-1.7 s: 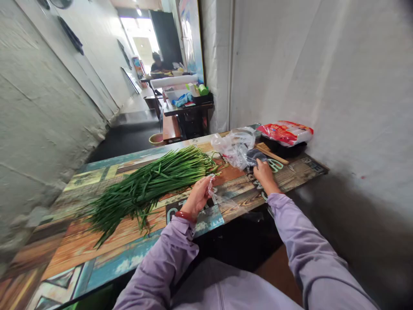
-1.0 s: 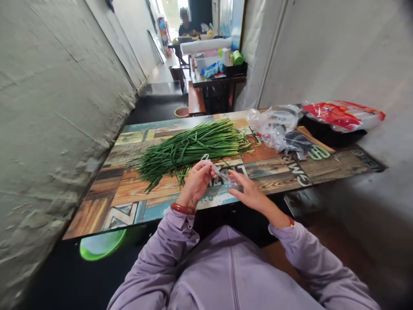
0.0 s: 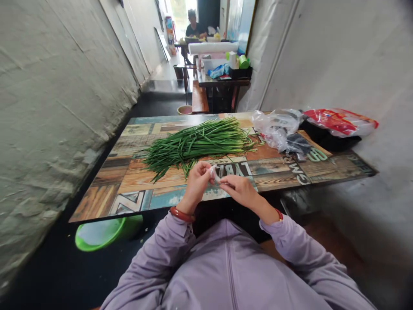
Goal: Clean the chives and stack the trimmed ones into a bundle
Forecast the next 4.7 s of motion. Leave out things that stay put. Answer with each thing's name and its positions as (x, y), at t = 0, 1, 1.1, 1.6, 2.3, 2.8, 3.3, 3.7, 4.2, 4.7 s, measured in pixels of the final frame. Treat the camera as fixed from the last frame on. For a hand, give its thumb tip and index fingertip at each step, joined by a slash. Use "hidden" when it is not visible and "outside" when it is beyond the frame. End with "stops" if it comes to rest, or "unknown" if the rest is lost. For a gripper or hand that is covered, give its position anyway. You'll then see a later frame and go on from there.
clear plastic tie strip: (214, 175) (215, 180) (213, 181) (217, 186) (251, 153) (261, 147) stops
left hand: (217, 169)/(212, 171) (216, 178)/(212, 181) (214, 179)/(210, 181) (220, 190)/(215, 190) (217, 168)/(219, 159) (183, 162)/(183, 156) (209, 148)/(213, 145) (188, 159)/(193, 153) (178, 159)/(180, 157) (198, 154)/(200, 154)
right hand: (221, 186)/(219, 187) (214, 187)/(212, 173) (215, 184)/(212, 181) (216, 179)/(217, 183) (254, 150)/(249, 146) (225, 156)/(222, 145) (194, 164)/(191, 154) (209, 166)/(206, 161) (212, 160)/(209, 159) (210, 157)/(203, 158)

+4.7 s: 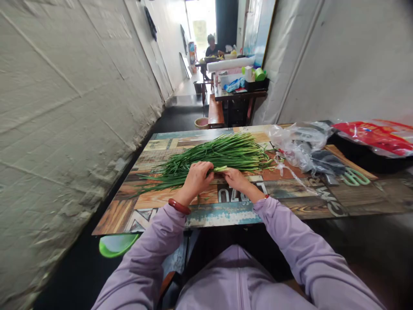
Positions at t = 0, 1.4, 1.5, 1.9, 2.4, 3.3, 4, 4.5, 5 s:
small bunch of green chives: (190, 177) (202, 178) (203, 178) (205, 177) (204, 177) (204, 181) stops
left hand: (212, 173)/(213, 172) (225, 163)/(227, 166) (227, 164)/(228, 167) (231, 168)/(230, 167) (226, 162)/(225, 166) (231, 167)/(230, 174) (235, 173)/(234, 181) (232, 173)/(230, 177) (232, 173)/(229, 179)
right hand: (224, 175)/(216, 175) (237, 166)/(235, 164) (238, 159)/(236, 160) (233, 164)/(233, 162) (243, 156)/(244, 158) (237, 165)/(234, 166) (238, 164)/(235, 165) (237, 161)/(236, 165) (235, 167)/(236, 163)

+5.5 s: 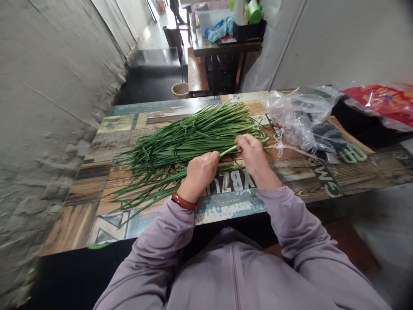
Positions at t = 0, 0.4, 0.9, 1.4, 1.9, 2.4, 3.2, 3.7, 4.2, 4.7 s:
small bunch of green chives: (188, 173) (189, 174) (180, 175) (183, 174) (183, 175) (186, 178) (186, 178) (184, 182) (185, 183) (189, 180)
left hand: (217, 159)/(216, 162) (219, 154)/(216, 161) (208, 148)/(205, 152) (215, 154)/(210, 160) (224, 161)/(221, 164) (225, 160)/(217, 164) (226, 159)/(218, 167) (228, 161)/(217, 167) (230, 166)/(219, 172) (230, 167)/(221, 173)
right hand: (237, 136)/(236, 143) (273, 125)/(275, 129) (243, 159)/(241, 159) (246, 155)/(246, 159) (236, 140)/(237, 149) (224, 159)/(227, 149) (229, 158)/(230, 139) (268, 144)/(261, 141) (232, 161)/(233, 161) (247, 151)/(245, 156)

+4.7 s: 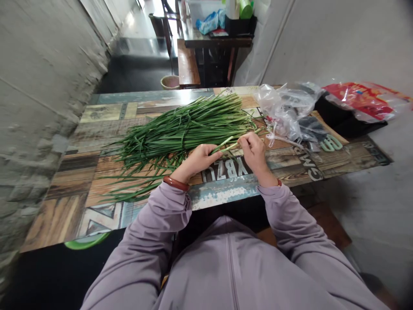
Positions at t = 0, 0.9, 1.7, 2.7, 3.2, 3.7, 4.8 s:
left hand: (224, 154)/(216, 160) (224, 154)/(216, 161) (220, 149)/(217, 155) (224, 154)/(218, 161) (220, 154)/(218, 158) (217, 150)/(215, 155) (222, 145)/(224, 150)
right hand: (240, 139)/(238, 145) (227, 150)/(226, 156) (256, 129)/(252, 138) (235, 140)/(234, 143) (225, 150)/(222, 146) (246, 136)/(238, 129) (239, 147)/(236, 148)

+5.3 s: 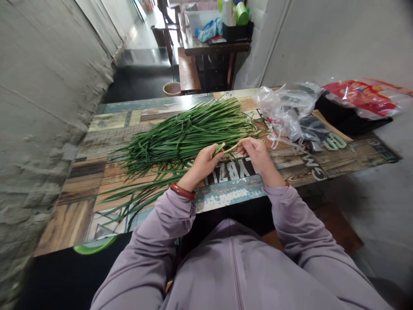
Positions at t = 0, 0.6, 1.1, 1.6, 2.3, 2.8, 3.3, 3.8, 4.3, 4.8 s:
small bunch of green chives: (187, 172) (189, 173) (187, 176) (186, 174) (187, 173) (186, 170) (186, 173) (181, 170) stops
left hand: (223, 153)/(222, 157) (224, 154)/(219, 159) (223, 154)/(219, 159) (223, 154)/(217, 160) (223, 155)/(221, 156) (221, 153)/(218, 157) (224, 157)/(222, 160) (213, 147)/(210, 150) (212, 144)/(214, 149) (214, 145)/(216, 150)
right hand: (242, 140)/(239, 146) (227, 155)/(228, 144) (241, 148)/(237, 142) (235, 148)/(230, 146) (242, 140)/(241, 145) (236, 146)/(234, 147) (228, 152)/(228, 154) (231, 153)/(230, 153) (256, 135)/(254, 142) (231, 154)/(231, 158)

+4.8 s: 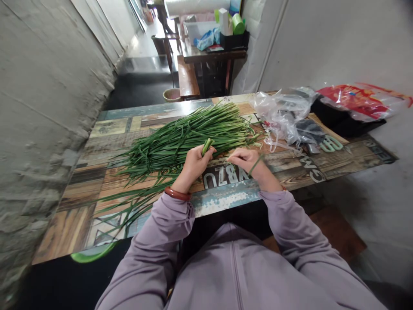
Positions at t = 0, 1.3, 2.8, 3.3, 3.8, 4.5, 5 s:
right hand: (230, 158)/(230, 162) (221, 162)/(217, 160) (239, 144)/(237, 145) (225, 143)/(225, 143) (225, 152)/(222, 136) (248, 139)/(245, 145) (234, 140)/(234, 149)

